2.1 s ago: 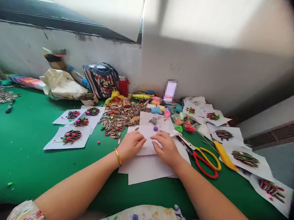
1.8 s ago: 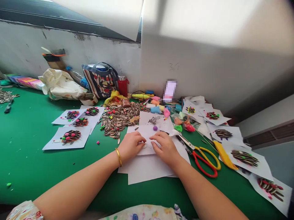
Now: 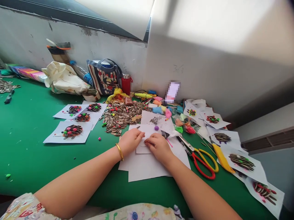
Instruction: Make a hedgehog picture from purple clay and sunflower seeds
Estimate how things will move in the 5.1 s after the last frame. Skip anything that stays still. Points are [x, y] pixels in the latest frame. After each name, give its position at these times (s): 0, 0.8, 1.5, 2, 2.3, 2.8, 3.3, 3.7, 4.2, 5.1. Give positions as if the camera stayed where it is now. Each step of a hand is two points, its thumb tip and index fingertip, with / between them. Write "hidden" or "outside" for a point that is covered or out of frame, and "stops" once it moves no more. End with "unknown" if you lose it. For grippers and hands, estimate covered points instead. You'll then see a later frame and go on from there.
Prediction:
purple clay lump: [157, 128] [157, 128] [157, 128] [157, 128] [157, 128] [157, 128] [158, 127] [158, 128] [152, 136] [151, 141]
right hand: [147, 142]/[144, 143] [149, 144]/[144, 143] [163, 136]/[159, 135] [188, 130]/[183, 123] [183, 130]/[178, 125] [180, 128]/[177, 124] [162, 130]/[159, 124] [156, 130]/[155, 125] [152, 139]/[151, 134] [149, 143]/[147, 142]

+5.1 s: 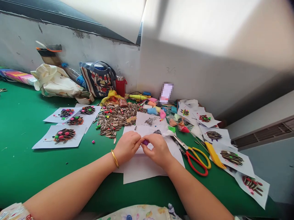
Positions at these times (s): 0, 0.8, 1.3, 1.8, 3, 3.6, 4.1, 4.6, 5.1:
purple clay lump: [145, 142] [147, 145] [155, 139] [151, 141] hidden [161, 142] hidden hidden hidden
left hand: [144, 139]/[140, 146] [144, 141]/[141, 146] [142, 137]/[142, 138] [143, 139]/[140, 140] [139, 134]/[141, 136] [139, 134]/[141, 136] [140, 135]/[140, 138] [139, 135]/[137, 139] [137, 143]/[133, 144]
right hand: [143, 144]/[142, 144] [145, 144]/[145, 146] [152, 139]/[148, 137] [146, 141]/[144, 139] [158, 135]/[156, 137] [161, 137]/[161, 136] [156, 140]/[155, 138] [154, 141]/[153, 140] [153, 142]/[153, 141]

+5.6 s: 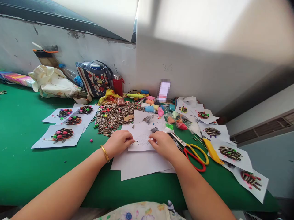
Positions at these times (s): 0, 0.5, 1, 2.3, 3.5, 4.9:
left hand: [134, 141]/[132, 142] [132, 142]/[134, 143] [131, 142]/[133, 143] [132, 142]/[134, 145] [134, 150]/[141, 136] [136, 153]/[143, 136]
right hand: [149, 140]/[149, 139] [149, 141]/[148, 140] [149, 142]/[148, 140] [149, 143]/[148, 140] [163, 133]/[157, 125] [162, 139]/[161, 137]

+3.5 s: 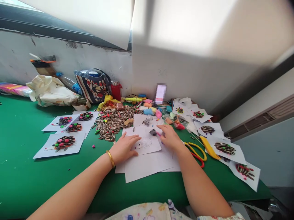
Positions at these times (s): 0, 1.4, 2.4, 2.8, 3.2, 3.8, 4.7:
purple clay lump: hidden [163, 138] [161, 138] [139, 143] [139, 142] [144, 146] [142, 147]
left hand: [137, 153]/[142, 139] [139, 155]/[144, 138] [139, 151]/[142, 137] [141, 145]/[143, 138] [141, 142]/[141, 141] [142, 148]/[146, 144] [141, 147]/[144, 143]
right hand: [162, 135]/[156, 127] [162, 140]/[161, 138] [160, 140]/[160, 137] [141, 148]/[136, 136] [142, 147]/[144, 141] [142, 148]/[143, 150] [140, 148]/[142, 151]

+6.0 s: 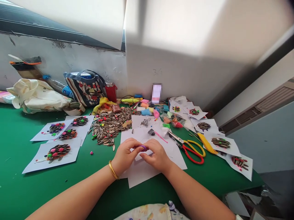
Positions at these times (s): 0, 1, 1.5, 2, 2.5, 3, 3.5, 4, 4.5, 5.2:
left hand: [143, 147]/[144, 148] [143, 149]/[145, 148] [142, 148]/[145, 148] [143, 149]/[145, 146] [143, 150]/[146, 147] [143, 149]/[145, 144] [143, 149]/[144, 147] [142, 146]/[141, 148] [142, 146]/[143, 147] [143, 147]/[144, 142]
right hand: [141, 152]/[142, 151] [143, 150]/[143, 153] [143, 150]/[143, 152] [143, 150]/[143, 153] [143, 150]/[142, 152] [143, 150]/[143, 152] [143, 150]/[141, 152] [143, 149]/[142, 152] [143, 150]/[142, 152] [145, 148]/[144, 150]

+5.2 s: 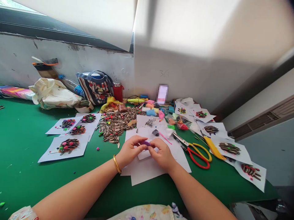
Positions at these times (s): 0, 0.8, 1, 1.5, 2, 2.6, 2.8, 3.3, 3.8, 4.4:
left hand: [147, 146]/[148, 141] [147, 145]/[146, 146] [147, 147]/[148, 148] [145, 146]/[145, 147] [144, 144]/[146, 144] [146, 146]/[146, 148] [145, 145]/[147, 143] [145, 144]/[147, 141] [146, 146]/[147, 144] [145, 145]/[145, 147]

